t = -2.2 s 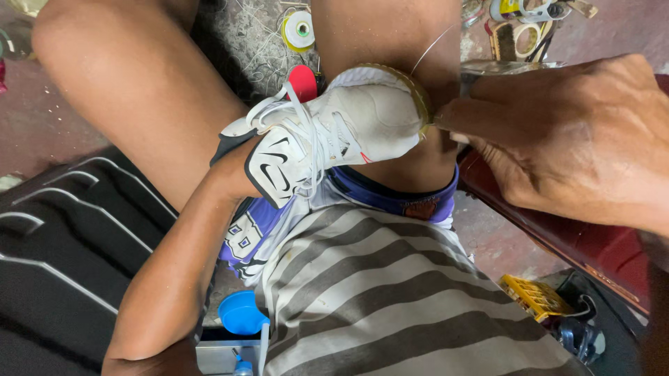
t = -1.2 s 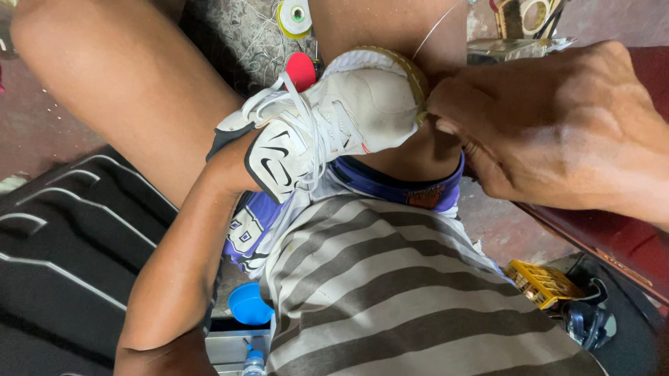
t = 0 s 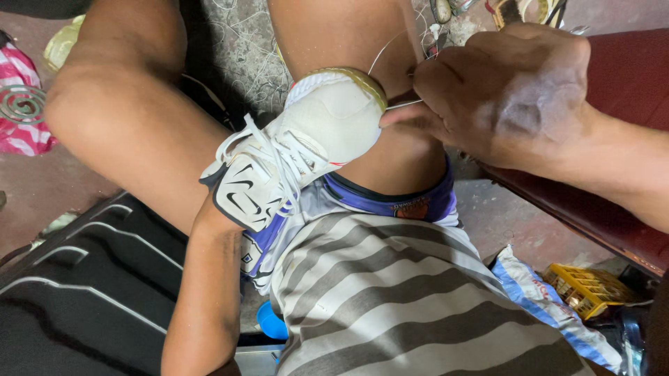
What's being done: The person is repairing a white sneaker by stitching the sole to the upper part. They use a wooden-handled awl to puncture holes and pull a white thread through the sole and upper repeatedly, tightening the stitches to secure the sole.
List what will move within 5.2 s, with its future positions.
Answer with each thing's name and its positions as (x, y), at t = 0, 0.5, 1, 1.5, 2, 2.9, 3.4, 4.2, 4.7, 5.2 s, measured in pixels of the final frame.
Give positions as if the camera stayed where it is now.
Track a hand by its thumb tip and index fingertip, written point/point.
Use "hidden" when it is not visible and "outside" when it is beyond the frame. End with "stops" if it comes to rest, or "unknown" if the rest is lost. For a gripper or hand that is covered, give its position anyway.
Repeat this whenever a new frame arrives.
white sneaker: (301, 144) (292, 153) (290, 151) (287, 148) (362, 102) (362, 102) (362, 102) (362, 102) (294, 140) (296, 138)
wooden-handled awl: (408, 103) (383, 111) (386, 108) (406, 85) (433, 101) (426, 94) (422, 89) (521, 121) hidden hidden
white stitching thread: (383, 50) (383, 50) (383, 50) (384, 104) (392, 113) (377, 89) (381, 87) (420, 130) (409, 102) (387, 149)
left hand: (258, 179)/(266, 160) (257, 179)/(265, 162) (259, 177)/(268, 162) (244, 180)/(255, 164) (388, 172)/(368, 145) (357, 138)/(339, 98) (337, 137)/(330, 109) (400, 140)/(421, 72) (413, 160)/(416, 48) (417, 161)/(409, 53)
right hand: (397, 126)/(450, 96) (415, 118)/(409, 85) (381, 125)/(423, 94) (425, 77)/(478, 70) (423, 115)/(472, 105) (554, 5)/(553, 22) (434, 54)/(427, 44) (441, 132)/(447, 128) (498, 47)/(504, 51) (519, 34)/(543, 35)

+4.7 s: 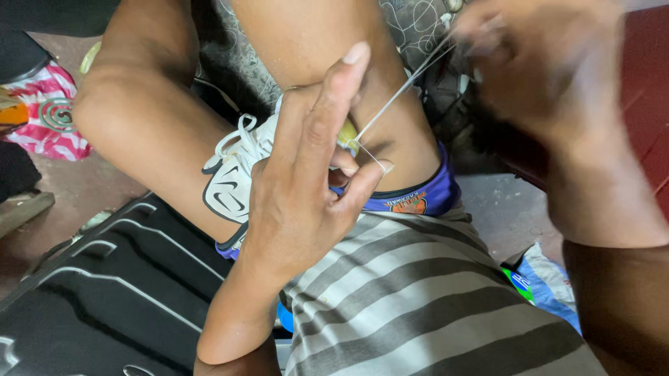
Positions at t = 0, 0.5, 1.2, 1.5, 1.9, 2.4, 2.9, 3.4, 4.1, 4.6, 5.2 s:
white sneaker: (256, 151) (258, 150) (268, 141) (264, 146) (256, 147) (255, 155) (273, 159) (285, 149) (296, 143) stops
wooden-handled awl: hidden hidden (492, 149) (427, 159) (418, 155) (407, 151) (416, 139) (400, 115) (400, 111) (400, 116) (393, 115)
white stitching thread: (385, 107) (374, 152) (403, 152) (376, 155) (385, 151) (381, 146) (380, 137) (400, 117) (224, 213) (391, 115) (390, 109)
left hand: (378, 166)/(349, 67) (383, 167)/(345, 71) (381, 158)/(351, 77) (381, 168)/(356, 92) (389, 169)/(357, 79) (387, 170)/(350, 80) (140, 204)/(153, 206) (242, 201)/(239, 200) (177, 229)/(172, 238) (245, 203)/(245, 179) (215, 197)/(211, 230)
right hand: (479, 47)/(484, 51) (518, 27)/(543, 26) (422, 160)/(429, 150) (398, 128)/(410, 125) outside/(578, 2) (426, 137)/(418, 108) (378, 167)/(397, 87) (351, 143)/(370, 81) (352, 126)/(375, 74) (352, 131)/(376, 77) (351, 142)/(366, 73)

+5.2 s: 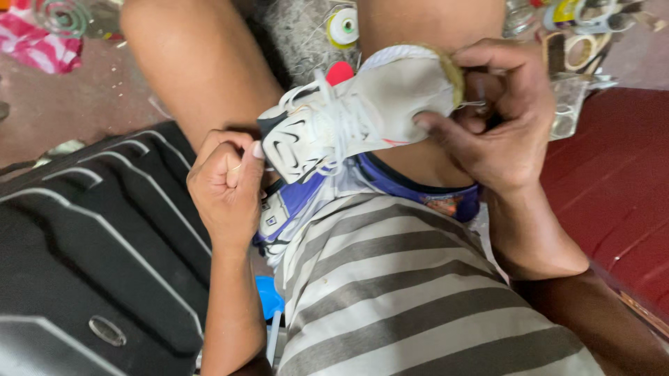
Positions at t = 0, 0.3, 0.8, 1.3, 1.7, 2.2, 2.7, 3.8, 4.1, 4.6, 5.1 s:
white sneaker: (361, 110) (346, 120) (352, 119) (367, 117) (350, 116) (350, 113) (374, 114) (381, 128) (382, 129) (373, 137) (361, 144)
wooden-handled awl: (483, 107) (492, 142) (479, 125) (522, 137) (486, 148) (538, 89) (561, 98) (458, 119) (456, 115) (466, 106) (452, 113)
white stitching thread: (470, 103) (440, 128) (446, 125) (457, 130) (234, 146) (250, 176) (486, 86) (460, 96) stops
left hand: (258, 148)/(243, 182) (267, 151)/(249, 172) (253, 152)/(249, 165) (228, 149)/(245, 154) (279, 157)/(270, 162) (226, 165)/(218, 166) (454, 151)/(432, 22) (439, 149)/(412, 39) (439, 147)/(413, 38) (437, 144)/(413, 41) (292, 190)/(279, 183)
right hand: (425, 125)/(472, 59) (457, 182)/(498, 71) (424, 150)/(460, 106) (524, 141)/(516, 137) (455, 143)/(463, 142) (489, 96)/(485, 101) (594, 43)/(558, 71) (476, 137)/(461, 113) (473, 135)/(455, 111) (485, 132)/(460, 106) (480, 122)/(464, 111)

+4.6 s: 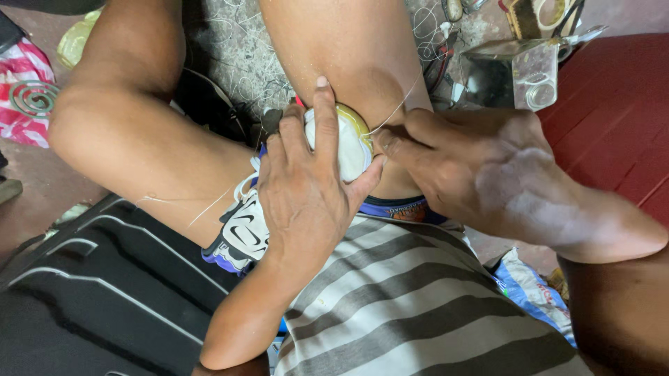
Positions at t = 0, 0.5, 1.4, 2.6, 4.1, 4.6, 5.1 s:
white sneaker: (314, 167) (292, 184) (298, 170) (250, 197) (293, 167) (311, 151) (318, 165)
wooden-handled awl: (376, 136) (361, 144) (368, 155) (399, 183) (399, 183) (399, 183) (410, 188)
white stitching thread: (391, 113) (391, 113) (391, 113) (183, 204) (170, 219) (190, 207) (191, 203)
left hand: (378, 163)/(319, 78) (229, 244)/(220, 238) (293, 224)/(306, 158) (227, 242)/(204, 216) (269, 226)/(270, 213) (306, 210)/(303, 190) (296, 218)/(291, 161)
right hand: (411, 151)/(379, 131) (406, 141)/(385, 135) (410, 150)/(391, 151) (260, 270)/(242, 196) (263, 240)/(257, 219) (280, 232)/(276, 215) (407, 202)/(416, 165)

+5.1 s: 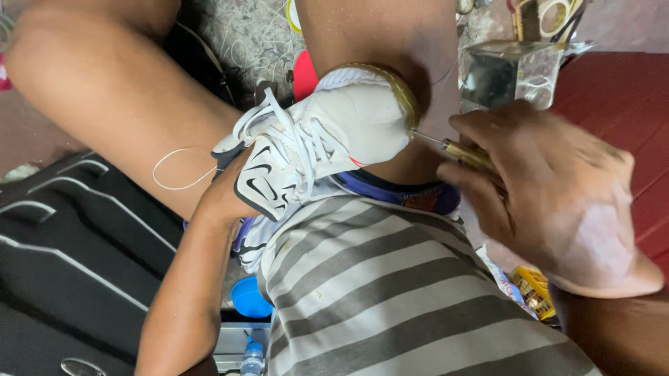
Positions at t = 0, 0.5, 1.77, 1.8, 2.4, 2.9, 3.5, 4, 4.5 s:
white sneaker: (322, 138) (330, 137) (322, 134) (321, 135) (312, 133) (309, 135) (378, 100) stops
wooden-handled awl: (468, 155) (430, 136) (437, 133) (435, 133) (464, 111) (494, 97) (526, 113) (548, 98) (607, 125)
white stitching thread: (172, 170) (179, 167) (177, 164) (177, 166) (179, 162) (427, 115) (436, 126) (452, 117) (513, 132)
left hand: (292, 195)/(290, 132) (297, 195)/(308, 139) (291, 176)/(295, 131) (290, 174)/(295, 131) (268, 153)/(276, 129) (272, 166)/(284, 145) (395, 183)/(385, 160) (423, 141)/(422, 131) (463, 140)/(507, 76)
right hand: (443, 177)/(459, 135) (463, 149)/(453, 130) (447, 139)/(452, 134) (442, 137)/(450, 132) (433, 134)/(496, 119) (446, 126)/(521, 94) (457, 142)/(532, 124) (439, 169)/(449, 97) (512, 155)/(522, 144)

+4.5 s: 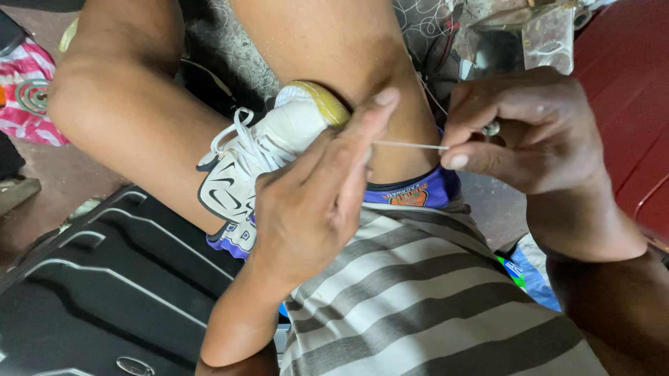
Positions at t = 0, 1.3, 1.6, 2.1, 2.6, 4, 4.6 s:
white sneaker: (270, 144) (266, 148) (262, 149) (254, 156) (252, 161) (283, 159) (276, 158)
wooden-handled awl: (489, 128) (619, 8) (402, 130) (432, 107) hidden (413, 99) (395, 94)
white stitching thread: (408, 145) (392, 134) (354, 156) (368, 158) (377, 99) (395, 124) (233, 208)
left hand: (372, 157)/(369, 103) (405, 156)/(351, 85) (393, 162)/(333, 89) (395, 172)/(337, 86) (396, 169)/(327, 90) (242, 212)/(233, 220) (170, 258)/(170, 263)
right hand: (443, 158)/(452, 146) (452, 123)/(465, 105) (368, 151)/(382, 129) (376, 136)/(385, 100) outside (355, 131)/(375, 65) (346, 115)/(371, 56)

